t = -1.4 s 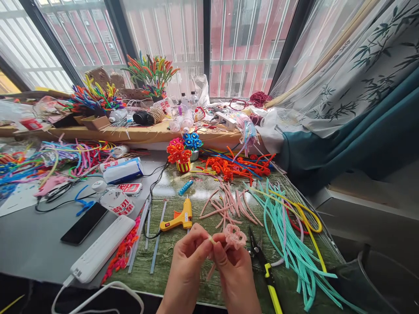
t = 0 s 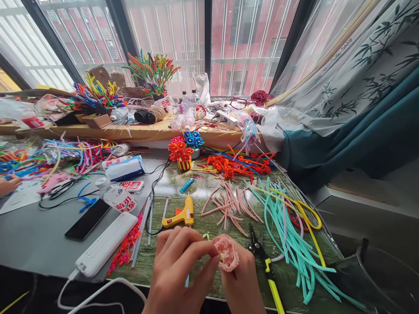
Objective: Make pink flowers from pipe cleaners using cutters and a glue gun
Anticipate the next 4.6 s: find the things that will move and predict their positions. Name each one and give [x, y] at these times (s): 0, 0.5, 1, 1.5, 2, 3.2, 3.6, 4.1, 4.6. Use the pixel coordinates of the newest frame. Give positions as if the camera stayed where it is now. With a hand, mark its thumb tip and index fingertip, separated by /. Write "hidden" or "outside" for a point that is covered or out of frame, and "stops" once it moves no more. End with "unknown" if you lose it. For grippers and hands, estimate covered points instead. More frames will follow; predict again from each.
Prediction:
pink pipe cleaner flower: [226, 254] [228, 256] [228, 258] [228, 258] [227, 260] [224, 253] [224, 251] [218, 241] [221, 224]
small pale yellow pipe cleaner piece: [221, 256] hidden hidden hidden hidden [224, 252] [225, 250] [218, 241] hidden
left hand: [211, 256]/[215, 257] [214, 254]/[222, 257] [216, 255]/[225, 254] [215, 257]/[224, 258] [215, 257]/[225, 261] [197, 253]/[206, 247] [212, 266]/[215, 260] [208, 249]/[215, 246] [222, 248]/[219, 263]
right hand: [219, 246]/[216, 265] [218, 247]/[213, 264] [217, 247]/[213, 264] [216, 245]/[216, 265] [215, 245]/[216, 264] [211, 249]/[206, 262] [211, 247]/[198, 235] [209, 248]/[202, 236] [213, 232]/[205, 235]

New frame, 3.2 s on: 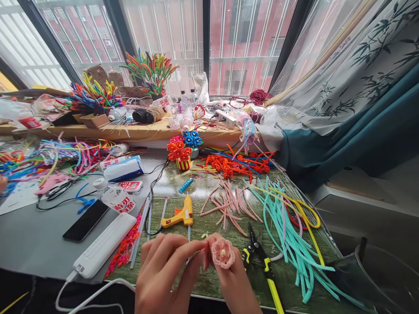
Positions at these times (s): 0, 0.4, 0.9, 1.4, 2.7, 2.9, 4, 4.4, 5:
pink pipe cleaner flower: [223, 254] [223, 252] [216, 241] [219, 225] [205, 240] [205, 242] [206, 238] stops
small pale yellow pipe cleaner piece: [223, 253] [223, 251] [216, 241] hidden [206, 237] [207, 239] hidden hidden [205, 235]
left hand: [195, 254]/[204, 248] [210, 267]/[213, 260] [207, 249]/[214, 247] [221, 248]/[218, 263] [201, 246]/[203, 250] [201, 247]/[204, 252] [200, 248]/[202, 250] [193, 251]/[198, 250] [198, 246]/[194, 246]
right hand: [210, 249]/[205, 263] [210, 248]/[197, 236] [208, 249]/[201, 236] [211, 232]/[204, 235] [217, 253]/[218, 242] [213, 257]/[214, 248] [210, 245]/[210, 247] [207, 247]/[207, 249] [222, 249]/[225, 244]

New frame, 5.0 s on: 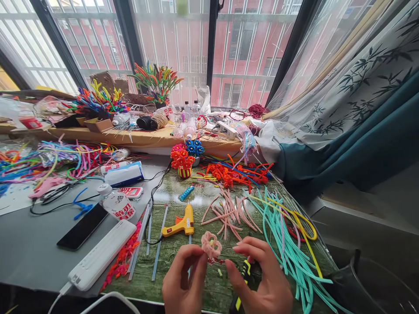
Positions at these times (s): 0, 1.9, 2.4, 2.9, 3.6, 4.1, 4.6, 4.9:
pink pipe cleaner flower: [211, 246] [184, 183] [186, 183] [186, 184] [216, 173] [230, 203] [228, 206] [224, 197]
blue lighter: [186, 194] [186, 194] [186, 194] [186, 194] [192, 188] [184, 193] [190, 211] [195, 212]
small pale yellow pipe cleaner piece: [212, 243] hidden hidden hidden [219, 177] [233, 206] [230, 209] [225, 200]
right hand: [230, 257]/[232, 253] [206, 183]/[207, 186] [208, 204]/[204, 203] [190, 186]/[191, 183] [218, 180]/[214, 178] [224, 208]/[219, 202] [231, 209]/[226, 206] [234, 204]/[231, 203]

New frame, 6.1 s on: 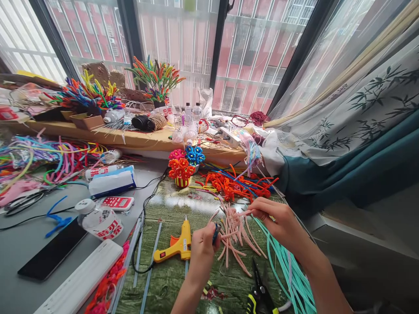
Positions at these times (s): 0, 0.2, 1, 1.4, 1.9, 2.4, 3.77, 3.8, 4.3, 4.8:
pink pipe cleaner flower: [232, 221] [231, 220] [234, 225] [236, 227] [238, 227] [263, 247] outside outside [249, 309] [251, 292]
blue lighter: [215, 233] [216, 233] [218, 238] [219, 240] [218, 239] [219, 248] hidden hidden outside outside
left hand: [217, 221]/[214, 243] [214, 220]/[215, 244] [218, 223]/[219, 251] [219, 226]/[218, 253] [216, 222]/[222, 252] [216, 226]/[229, 241] unknown
right hand: [253, 209]/[248, 217] [250, 210]/[247, 218] [254, 216]/[251, 226] [255, 217]/[253, 228] [258, 217]/[254, 228] [278, 252]/[273, 265] outside outside [278, 279]/[262, 293] [263, 260]/[248, 271]

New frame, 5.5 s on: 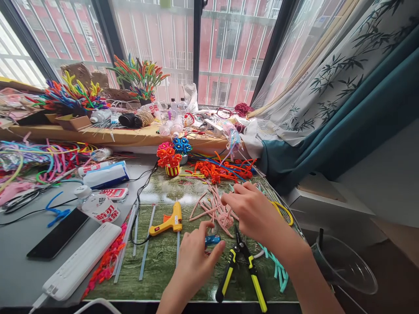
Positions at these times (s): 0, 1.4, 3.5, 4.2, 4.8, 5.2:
pink pipe cleaner flower: [224, 215] [220, 209] [232, 211] [234, 215] [238, 217] [238, 216]
blue lighter: [211, 241] [223, 219] [243, 250] [248, 247] [249, 249] [244, 246]
left hand: [222, 242]/[217, 231] [217, 214]/[220, 213] [229, 196]/[237, 201] [230, 199]/[235, 207] [237, 200]/[244, 209] [236, 199]/[243, 207]
right hand: [240, 208]/[228, 211] [229, 221]/[229, 221] [247, 234]/[230, 233] [250, 234]/[242, 256] [248, 236]/[243, 263] [244, 234]/[239, 259]

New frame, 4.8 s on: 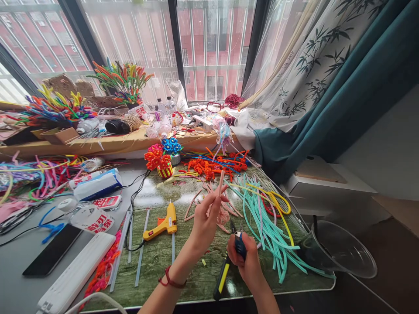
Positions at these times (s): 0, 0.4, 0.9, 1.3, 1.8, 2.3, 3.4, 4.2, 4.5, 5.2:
pink pipe cleaner flower: [223, 215] [223, 215] [223, 216] [223, 217] [223, 218] [223, 220] [220, 219] [216, 216] [217, 217] [210, 212]
blue lighter: [240, 246] [236, 243] [234, 243] [234, 242] [234, 242] [240, 238] [238, 243] [239, 248] [239, 247] [237, 257]
left hand: [220, 197]/[229, 205] [219, 196]/[228, 204] [220, 198]/[229, 205] [220, 199]/[230, 206] [220, 199]/[230, 206] [219, 200]/[230, 207] [216, 199]/[226, 208] [214, 198]/[224, 202] [215, 198]/[224, 205] [201, 189]/[207, 189]
right hand: [238, 233]/[235, 261] [234, 231]/[231, 257] [233, 232]/[231, 256] [232, 232]/[230, 255] [233, 231]/[232, 253] [241, 226]/[237, 249] [236, 230]/[238, 253] [235, 236]/[238, 259] [238, 234]/[239, 261] [236, 240]/[235, 271]

